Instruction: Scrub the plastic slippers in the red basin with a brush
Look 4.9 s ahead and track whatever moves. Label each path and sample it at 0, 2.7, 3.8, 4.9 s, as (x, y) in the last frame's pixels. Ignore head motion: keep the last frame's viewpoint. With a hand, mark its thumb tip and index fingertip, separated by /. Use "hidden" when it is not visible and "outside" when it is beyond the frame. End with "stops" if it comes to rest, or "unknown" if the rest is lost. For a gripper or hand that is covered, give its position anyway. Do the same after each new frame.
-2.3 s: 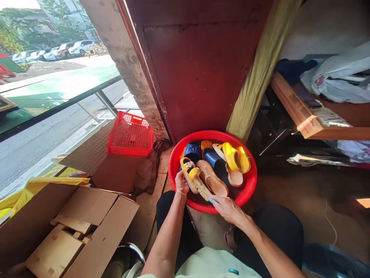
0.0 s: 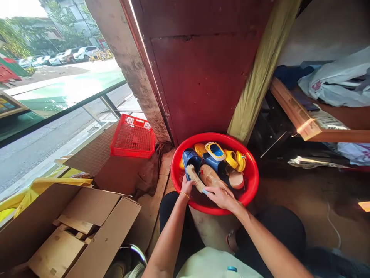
scrub brush with light blue handle: (198, 181) (215, 149) (200, 174) (194, 175)
navy blue plastic slipper: (191, 162) (201, 169) (194, 167) (190, 169)
left hand: (194, 181)/(192, 175) (197, 175)/(198, 174) (192, 173)/(193, 173) (190, 172)/(194, 173)
right hand: (208, 192)/(204, 189) (220, 168)/(219, 161) (209, 188)/(207, 183) (204, 187)/(200, 183)

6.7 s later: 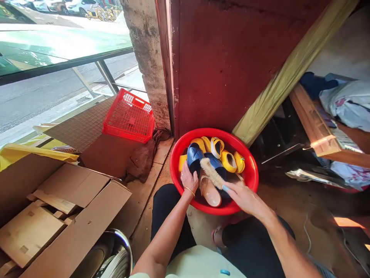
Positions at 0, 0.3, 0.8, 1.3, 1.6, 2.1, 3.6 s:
scrub brush with light blue handle: (214, 175) (204, 170) (203, 172) (210, 169) (211, 165) (239, 156) (224, 165)
navy blue plastic slipper: (195, 159) (196, 159) (196, 166) (199, 156) (198, 150) (226, 136) (234, 162)
navy blue plastic slipper: (216, 164) (216, 164) (216, 164) (216, 164) (216, 164) (216, 164) (211, 147)
left hand: (194, 173)/(187, 163) (192, 174)/(189, 162) (192, 174)/(188, 164) (193, 168)/(192, 163) (193, 168)/(187, 160) (197, 179)/(194, 171) (200, 176)/(198, 170)
right hand: (226, 194)/(220, 188) (213, 184)/(210, 181) (206, 189)/(208, 184) (215, 184)/(211, 176) (216, 180)/(214, 169) (245, 169)/(242, 158) (230, 176)/(227, 168)

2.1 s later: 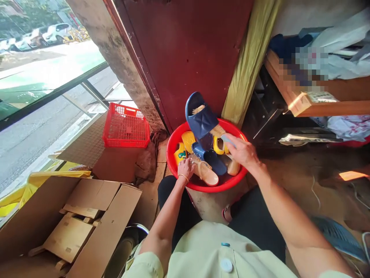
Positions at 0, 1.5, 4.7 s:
scrub brush with light blue handle: (220, 134) (211, 146) (199, 155)
navy blue plastic slipper: (201, 119) (214, 140) (214, 140)
navy blue plastic slipper: (210, 158) (200, 134) (197, 157)
left hand: (194, 165)/(190, 159) (195, 162)/(193, 157) (195, 158)/(193, 160)
right hand: (227, 144)/(224, 135) (217, 154)/(215, 148) (204, 164)/(201, 162)

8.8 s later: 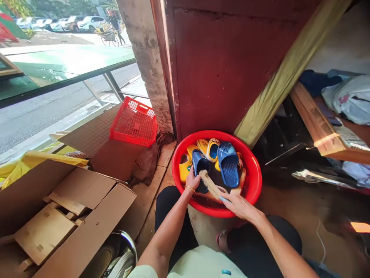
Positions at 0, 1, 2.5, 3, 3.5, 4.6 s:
scrub brush with light blue handle: (211, 186) (208, 159) (209, 176) (216, 176) (262, 161) (204, 177)
navy blue plastic slipper: (201, 168) (199, 173) hidden (201, 163) (241, 138) (241, 157)
beige plastic sandal: (213, 195) (213, 195) (213, 195) (213, 195) (216, 198) (197, 170)
right hand: (225, 201)/(216, 195) (220, 176)/(215, 169) (217, 194)/(213, 187) (224, 191)/(219, 181) (267, 176)/(263, 163) (212, 200)/(209, 187)

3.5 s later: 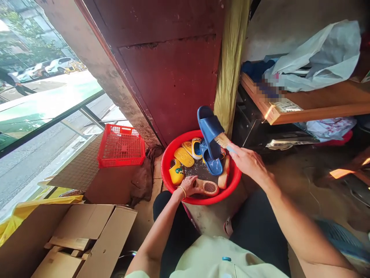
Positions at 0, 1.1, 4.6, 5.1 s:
scrub brush with light blue handle: (225, 143) (189, 173) (197, 178) (194, 166)
navy blue plastic slipper: (211, 130) (220, 146) stops
beige plastic sandal: (204, 187) (182, 169) hidden (186, 165)
left hand: (201, 191)/(198, 177) (178, 164)/(187, 166) unknown
right hand: (231, 154)/(228, 144) (200, 190)/(196, 181) (210, 190)/(206, 181) (196, 169)/(192, 170)

